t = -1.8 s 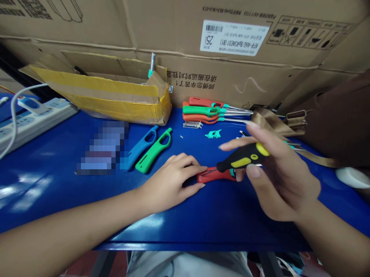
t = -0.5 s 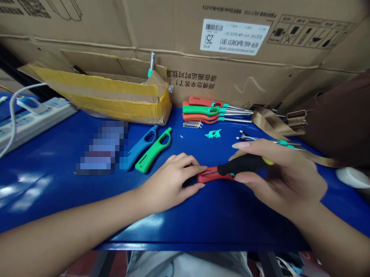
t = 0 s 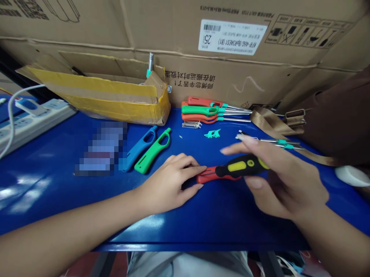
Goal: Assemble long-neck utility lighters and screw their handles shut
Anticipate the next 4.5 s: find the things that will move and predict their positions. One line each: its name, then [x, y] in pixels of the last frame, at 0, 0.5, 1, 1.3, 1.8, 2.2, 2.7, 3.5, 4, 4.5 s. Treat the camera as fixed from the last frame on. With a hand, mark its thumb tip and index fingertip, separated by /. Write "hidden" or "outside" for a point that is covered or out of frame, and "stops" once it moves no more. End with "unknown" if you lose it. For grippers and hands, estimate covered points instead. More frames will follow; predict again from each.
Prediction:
black and yellow screwdriver: [236, 166] [233, 165] [236, 167] [235, 172] [238, 163] [231, 163] [225, 162] hidden hidden [233, 163]
right hand: [237, 177]/[241, 136] [239, 177]/[239, 136] [229, 175]/[227, 149] [233, 181]/[227, 157] [240, 169]/[236, 134] [236, 169]/[240, 126] [238, 173]/[232, 141] [237, 164]/[234, 129] [228, 164]/[226, 141] [230, 165]/[227, 141]

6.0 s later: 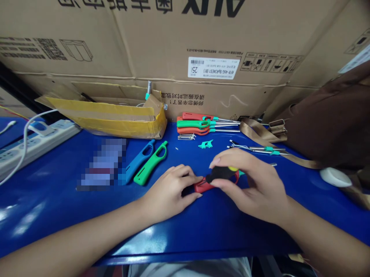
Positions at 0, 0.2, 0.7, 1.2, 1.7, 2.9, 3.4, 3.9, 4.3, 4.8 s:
black and yellow screwdriver: [219, 174] [243, 149] [255, 156] [267, 158] stops
red long-neck lighter: [212, 184] [220, 181] [213, 185] [184, 133] [195, 130] [203, 139] [203, 138] [201, 144] stops
green long-neck lighter: [202, 125] [202, 125] [202, 125] [202, 125] [202, 125] [204, 125] [205, 124] [207, 137] stops
left hand: [200, 193]/[206, 183] [191, 194]/[199, 181] [195, 191]/[196, 180] [168, 145]/[167, 138] [179, 137]/[179, 133] [193, 139]/[188, 134] [195, 137]/[190, 133] [190, 161]/[193, 153] [189, 158]/[189, 142] [189, 157]/[191, 143]
right hand: [212, 181]/[212, 170] [244, 134]/[250, 130] [255, 161]/[252, 155] [225, 138]/[221, 135] [191, 156]/[186, 140] [213, 139]/[211, 133] [216, 140]/[213, 130] [214, 163]/[206, 150] [210, 157]/[206, 142] [211, 153]/[208, 140]

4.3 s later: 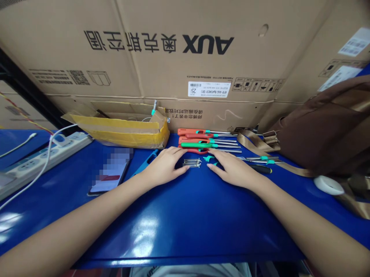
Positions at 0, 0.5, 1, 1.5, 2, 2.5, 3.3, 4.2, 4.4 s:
green handle shell half: [151, 179] [151, 179] [151, 179] [161, 166] [184, 191] [197, 188] [201, 200] [202, 196] [202, 197]
green handle shell half: hidden hidden hidden hidden [185, 193] [195, 181] [197, 180] [199, 175] [199, 175]
metal lighter neck with wires and teal collar: [260, 161] [260, 161] [260, 161] [260, 161] [260, 161] [260, 161] [260, 161] [253, 159] [253, 159]
left hand: [190, 166]/[190, 152] [190, 166]/[192, 153] [182, 166]/[179, 159] [157, 176]/[154, 170] [175, 201]/[181, 190] [188, 195]/[189, 176] [194, 196]/[194, 186] [188, 204]/[196, 197] [189, 205]/[195, 197]
right hand: [208, 165]/[206, 152] [210, 161]/[207, 150] [213, 165]/[210, 157] [215, 167]/[211, 165] [200, 196]/[193, 183] [211, 174]/[209, 176] [217, 171]/[219, 175] [251, 162]/[248, 160] [252, 162]/[251, 163]

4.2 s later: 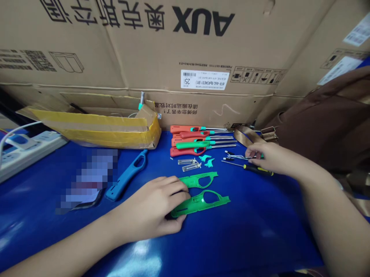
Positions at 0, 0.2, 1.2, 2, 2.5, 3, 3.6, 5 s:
green handle shell half: [199, 204] [200, 204] [195, 203] [195, 203] [195, 201] [194, 201] [194, 199] [193, 197]
metal lighter neck with wires and teal collar: [252, 158] [252, 158] [218, 178] [228, 187] [228, 187] [228, 187] [224, 186] [224, 195]
left hand: [183, 214]/[192, 205] [184, 215]/[191, 205] [183, 211]/[178, 203] [187, 215]/[195, 186] [188, 213]/[190, 186] [187, 213]/[185, 191] [184, 207]/[178, 196] [185, 202]/[182, 202]
right hand: [250, 160]/[247, 159] [251, 161]/[250, 162] [217, 180]/[214, 182] unknown

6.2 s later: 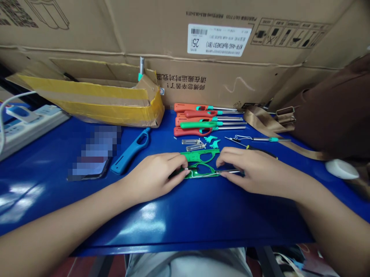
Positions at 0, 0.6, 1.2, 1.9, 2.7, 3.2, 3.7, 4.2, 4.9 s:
teal plastic trigger: [214, 144] [214, 144] [214, 144] [214, 144] [215, 144] [224, 148] [227, 145] [204, 181] [206, 167]
left hand: [187, 171]/[184, 173] [188, 171]/[184, 172] [187, 172]/[185, 171] [188, 170]/[187, 171] [187, 174]/[189, 169] [188, 172]/[192, 169] [188, 171]/[191, 169] [198, 184]/[201, 178] [187, 171]/[192, 166]
right hand: [223, 172]/[222, 173] [211, 175]/[208, 177] [215, 179]/[208, 180] [214, 172]/[220, 174] [224, 147]/[211, 146] [230, 153]/[225, 151] [228, 148]/[226, 143] [200, 178]/[202, 183] [214, 169]/[213, 175]

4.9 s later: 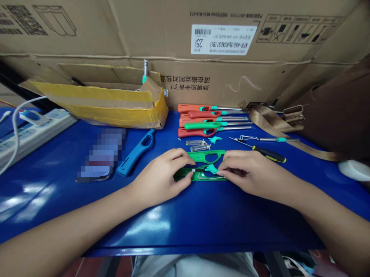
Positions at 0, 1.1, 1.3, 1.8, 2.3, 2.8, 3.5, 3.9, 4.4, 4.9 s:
teal plastic trigger: [212, 168] [206, 173] [205, 174] [203, 172] [203, 173] [203, 174] [206, 175] [207, 172] stops
left hand: [192, 173]/[197, 168] [194, 172]/[197, 174] [193, 175]/[196, 174] [194, 171]/[196, 173] [195, 173]/[198, 174] [193, 178]/[194, 175] [191, 184]/[201, 175] [194, 183]/[201, 176] [194, 181]/[203, 169] [194, 181]/[204, 172]
right hand: [220, 170]/[218, 177] [215, 175]/[213, 179] [213, 175]/[216, 180] [214, 176]/[208, 181] [214, 178]/[211, 183] [215, 178]/[211, 185] [210, 176]/[216, 180] [210, 175]/[217, 179] [213, 179]/[215, 177] [218, 174]/[217, 177]

